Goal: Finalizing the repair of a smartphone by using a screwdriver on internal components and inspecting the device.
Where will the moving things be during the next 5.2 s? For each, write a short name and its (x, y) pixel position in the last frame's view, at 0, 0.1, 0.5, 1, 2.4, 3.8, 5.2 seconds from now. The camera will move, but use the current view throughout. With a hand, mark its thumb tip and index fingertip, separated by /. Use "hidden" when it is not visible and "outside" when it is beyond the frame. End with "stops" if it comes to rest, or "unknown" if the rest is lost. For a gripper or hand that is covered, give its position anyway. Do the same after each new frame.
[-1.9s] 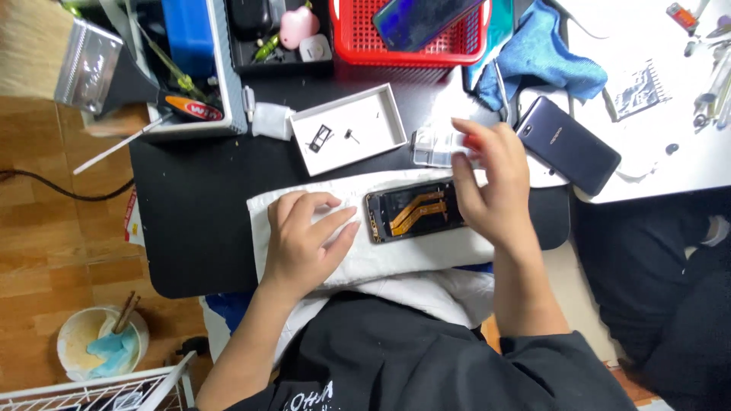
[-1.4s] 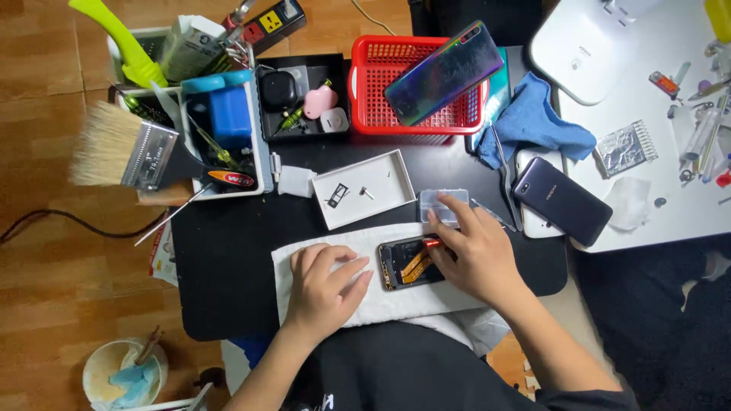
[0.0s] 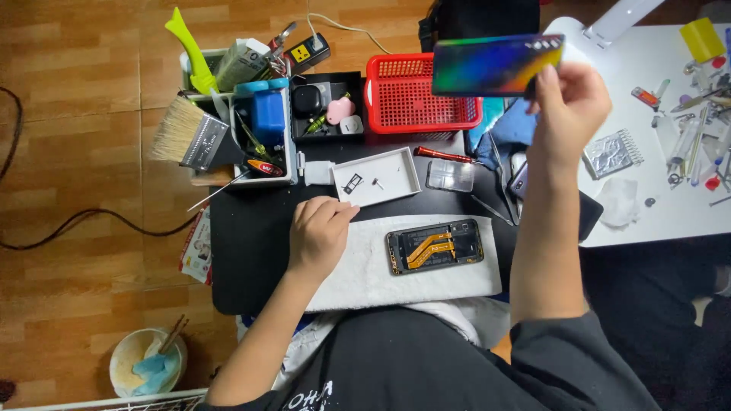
smartphone: (434, 247) (434, 247) (436, 250) (441, 247) (382, 259) (390, 242) (386, 259)
iridescent phone back cover: (498, 65) (501, 117) (433, 240) (437, 240) (397, 254) hidden hidden
left hand: (345, 209)/(357, 209) (361, 215)/(353, 194) (414, 284)/(414, 250) (426, 274)/(422, 249) (347, 265)/(363, 259) (366, 248)/(365, 240) (363, 259)/(361, 244)
right hand: (544, 68)/(551, 74) (545, 129)/(545, 137) (471, 247)/(485, 227) (473, 243)/(506, 219) (376, 190)/(377, 177) (432, 207)/(421, 215) (426, 235)/(421, 232)

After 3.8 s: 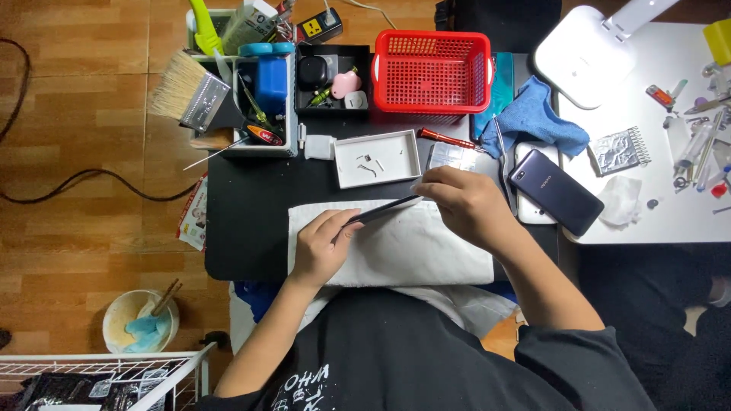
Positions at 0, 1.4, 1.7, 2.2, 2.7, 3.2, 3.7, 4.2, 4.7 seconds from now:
smartphone: (383, 210) (375, 223) (382, 235) (384, 219) (384, 219) (383, 196) (391, 180) (396, 169) (395, 170)
white towel: (391, 243) (391, 243) (391, 243) (390, 238) (388, 229) stops
left hand: (360, 221)/(360, 212) (356, 230)/(355, 215) (362, 242)/(350, 210) (367, 255)/(334, 204) (365, 235)/(331, 184) (366, 228)/(361, 194) (368, 209)/(361, 192) (363, 196)/(357, 188) (353, 210)/(355, 197)
right hand: (429, 183)/(418, 191) (422, 212)/(416, 209) (438, 229)/(441, 215) (419, 251)/(445, 203) (412, 233)/(443, 183) (414, 225)/(402, 205) (424, 206)/(418, 198) (433, 190)/(432, 180) (447, 188)/(439, 185)

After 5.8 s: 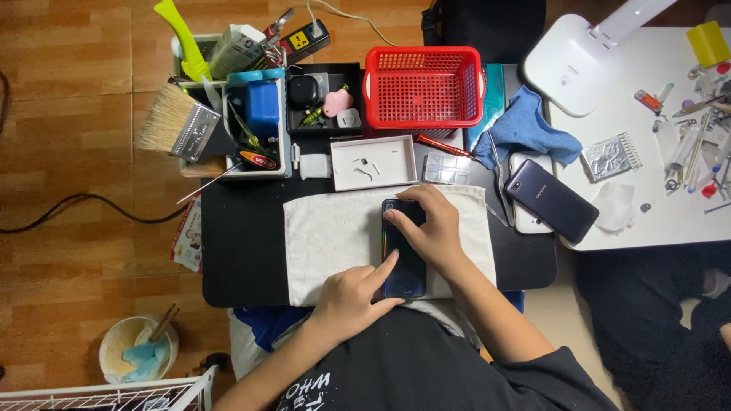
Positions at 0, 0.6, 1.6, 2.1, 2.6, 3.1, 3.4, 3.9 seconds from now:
smartphone: (403, 249) (400, 239) (394, 236) (394, 236) (394, 236) (399, 237) stops
iridescent phone back cover: (403, 249) (399, 240) (394, 236) (394, 236) (394, 236) (399, 237) stops
small white wipe: (315, 166) (315, 166) (316, 162) (309, 169) (393, 204) (401, 200) (415, 229) (413, 237)
left hand: (399, 302)/(395, 256) (402, 289)/(396, 264) (300, 188)/(312, 156) (307, 175)/(306, 170) (380, 216)/(391, 207) (407, 240)/(398, 208) (421, 265)/(414, 232) (416, 262)/(412, 239)
right hand: (388, 211)/(398, 199) (503, 310)/(481, 280) unknown

